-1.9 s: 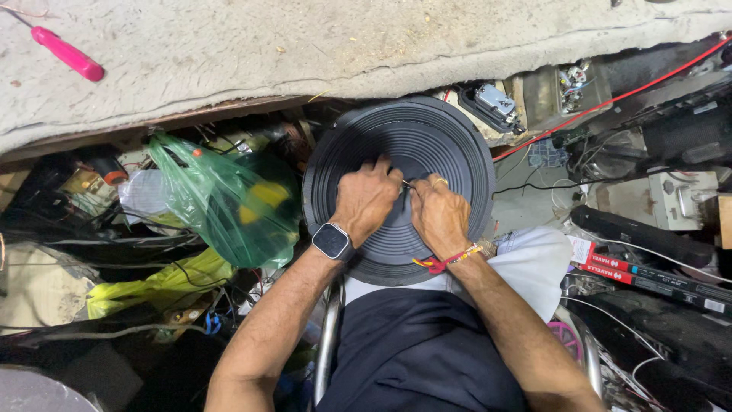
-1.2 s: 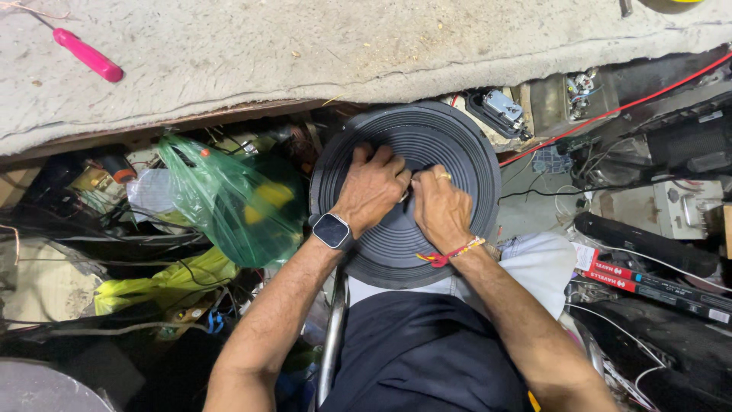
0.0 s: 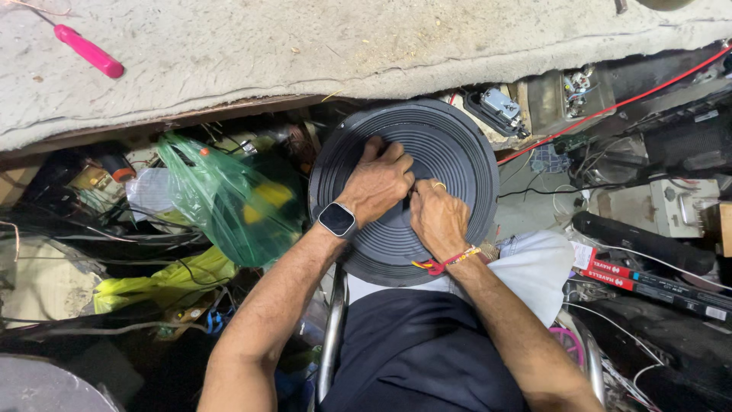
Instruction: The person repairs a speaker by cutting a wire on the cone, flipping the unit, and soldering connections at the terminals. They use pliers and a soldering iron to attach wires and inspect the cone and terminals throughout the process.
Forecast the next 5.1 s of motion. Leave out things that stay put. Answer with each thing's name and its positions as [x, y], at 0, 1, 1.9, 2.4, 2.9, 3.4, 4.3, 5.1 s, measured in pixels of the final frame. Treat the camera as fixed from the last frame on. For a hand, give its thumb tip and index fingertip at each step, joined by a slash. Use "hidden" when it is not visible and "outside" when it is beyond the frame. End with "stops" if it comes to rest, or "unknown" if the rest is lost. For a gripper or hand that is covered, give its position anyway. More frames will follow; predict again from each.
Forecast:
right hand: [414, 195]/[418, 193] [417, 178]/[422, 177] [420, 187]/[420, 182] [421, 182]/[422, 180] [417, 181]/[420, 182] [418, 180]/[420, 181] [417, 180]/[422, 181] [419, 174]/[424, 174]

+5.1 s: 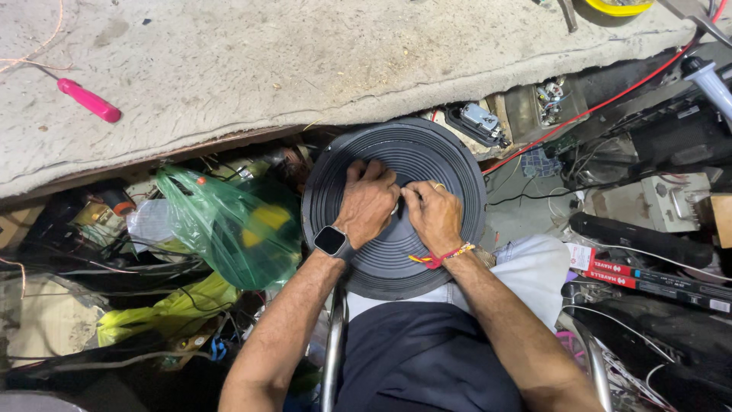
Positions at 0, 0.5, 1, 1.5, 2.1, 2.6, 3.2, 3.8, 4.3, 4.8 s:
left hand: [389, 203]/[391, 198] [391, 206]/[391, 197] [388, 203]/[392, 197] [393, 204]/[390, 196] [389, 201]/[395, 195] [391, 202]/[389, 195] [387, 204]/[391, 198] [390, 201]/[387, 196] [385, 201]/[390, 198] [380, 201]/[396, 179]
right hand: [406, 189]/[410, 189] [405, 205]/[404, 202] [406, 185]/[408, 182] [402, 204]/[403, 201] [404, 186]/[405, 185] [402, 202]/[402, 199] [404, 188]/[406, 188] [400, 203]/[401, 198] [404, 190]/[403, 188] [415, 192]/[417, 174]

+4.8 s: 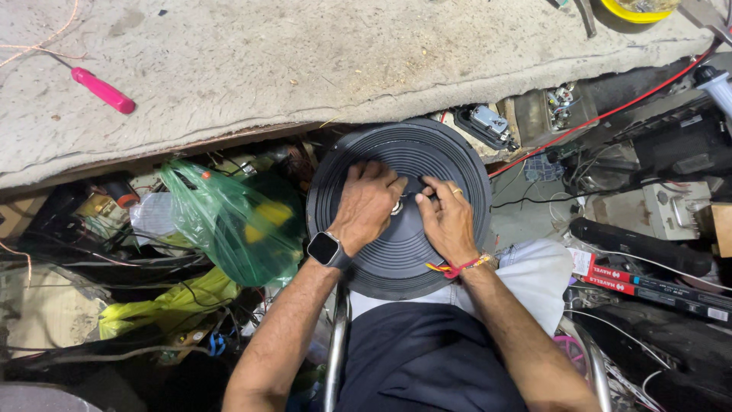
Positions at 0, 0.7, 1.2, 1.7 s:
left hand: [387, 202]/[404, 181] [322, 203]/[305, 189] [336, 171]/[317, 154] [352, 218]/[342, 207]
right hand: [421, 195]/[425, 177] [487, 204]/[473, 204] [500, 214]/[506, 207] unknown

